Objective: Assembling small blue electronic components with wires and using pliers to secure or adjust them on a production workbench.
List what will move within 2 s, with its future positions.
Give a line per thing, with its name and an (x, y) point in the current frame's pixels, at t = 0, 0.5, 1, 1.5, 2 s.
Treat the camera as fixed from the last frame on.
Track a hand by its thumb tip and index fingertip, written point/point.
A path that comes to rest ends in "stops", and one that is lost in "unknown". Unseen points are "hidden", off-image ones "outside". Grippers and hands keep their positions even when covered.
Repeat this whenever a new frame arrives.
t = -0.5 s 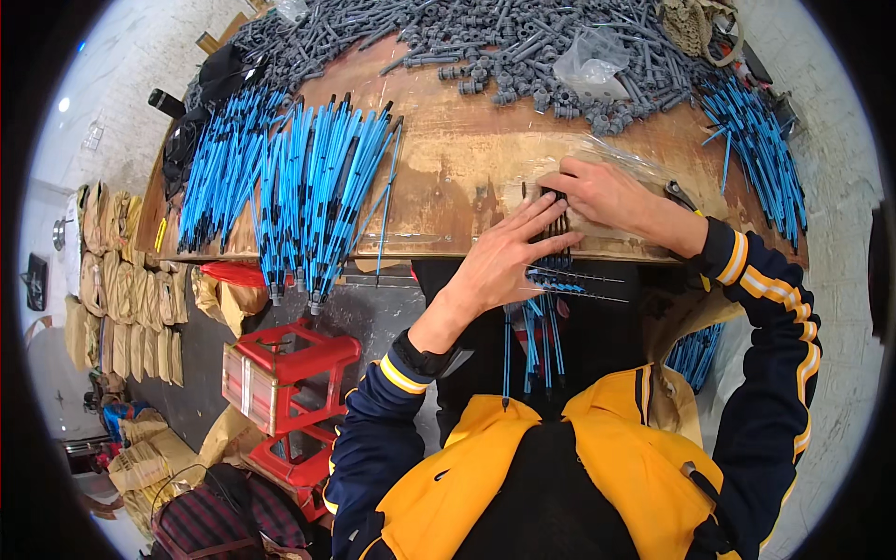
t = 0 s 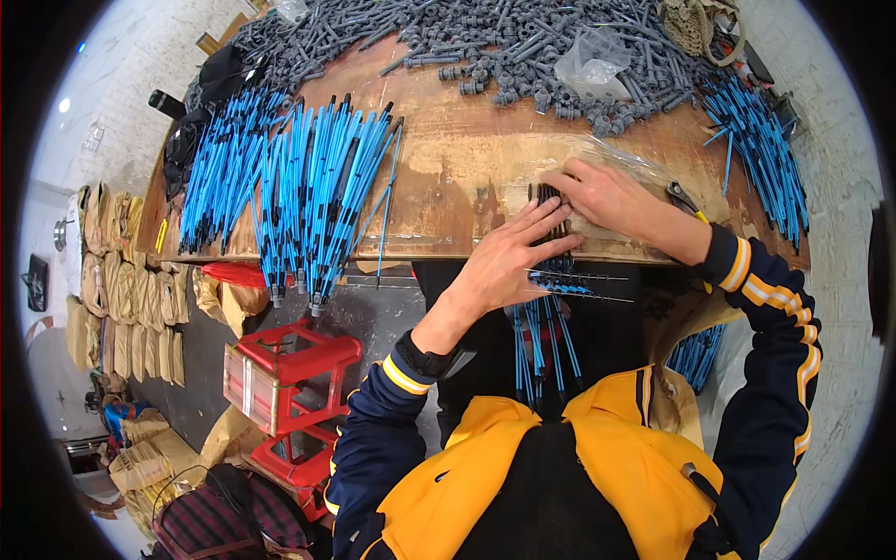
bundle of blue rods with black tips: (543, 284) (548, 288) (605, 290) (568, 315) (550, 302)
left hand: (545, 284)/(583, 235) (543, 285)/(577, 236) (591, 305)/(598, 272) (531, 338)/(544, 321) (490, 104)/(473, 90)
right hand: (575, 201)/(552, 179) (586, 296)/(556, 235) (578, 311)/(563, 258) (552, 306)/(538, 281) (539, 302)/(523, 281)

